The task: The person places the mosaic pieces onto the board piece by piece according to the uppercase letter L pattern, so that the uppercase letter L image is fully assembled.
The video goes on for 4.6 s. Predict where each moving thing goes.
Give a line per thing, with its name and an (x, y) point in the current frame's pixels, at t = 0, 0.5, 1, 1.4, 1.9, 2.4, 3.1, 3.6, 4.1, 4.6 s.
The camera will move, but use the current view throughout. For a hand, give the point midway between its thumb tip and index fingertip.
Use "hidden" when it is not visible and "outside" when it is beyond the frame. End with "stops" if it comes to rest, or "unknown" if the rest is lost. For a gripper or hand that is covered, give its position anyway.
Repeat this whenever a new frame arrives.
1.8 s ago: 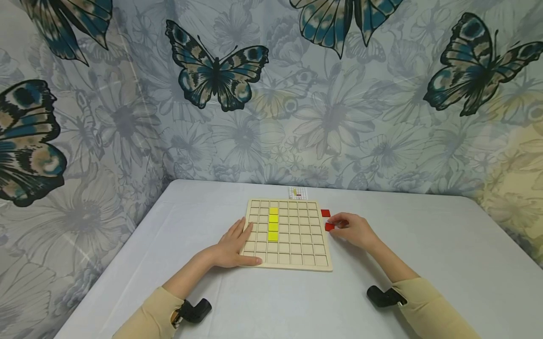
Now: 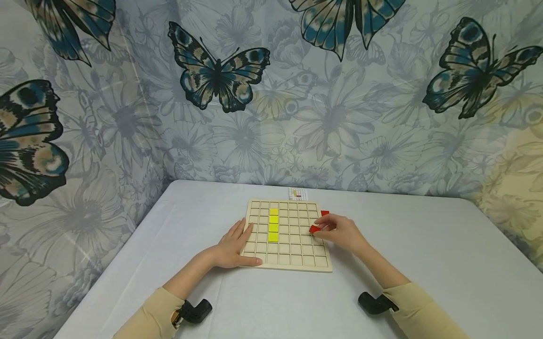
red square mosaic tile: (315, 229) (303, 232) (294, 236) (289, 237) (286, 237) stops
right hand: (323, 230) (312, 234) (302, 237) (296, 239) (292, 239) (292, 239) (305, 228) (319, 222) (330, 218) (333, 217)

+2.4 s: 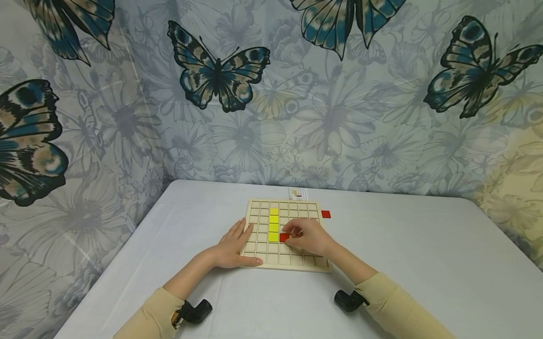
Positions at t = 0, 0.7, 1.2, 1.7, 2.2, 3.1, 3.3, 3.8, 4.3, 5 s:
red square mosaic tile: (326, 215) (326, 215) (326, 215) (326, 215) (327, 214) (329, 218) (329, 218) (330, 218) (322, 222) (309, 230)
right hand: (292, 239) (305, 228) (320, 222) (330, 218) (333, 217) (336, 219) (336, 219) (337, 218) (330, 223) (315, 232)

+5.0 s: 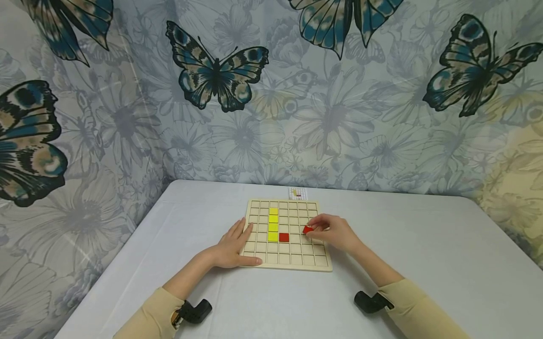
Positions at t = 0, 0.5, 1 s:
red square mosaic tile: (308, 230) (300, 236) (297, 237)
right hand: (315, 231) (306, 238) (304, 240)

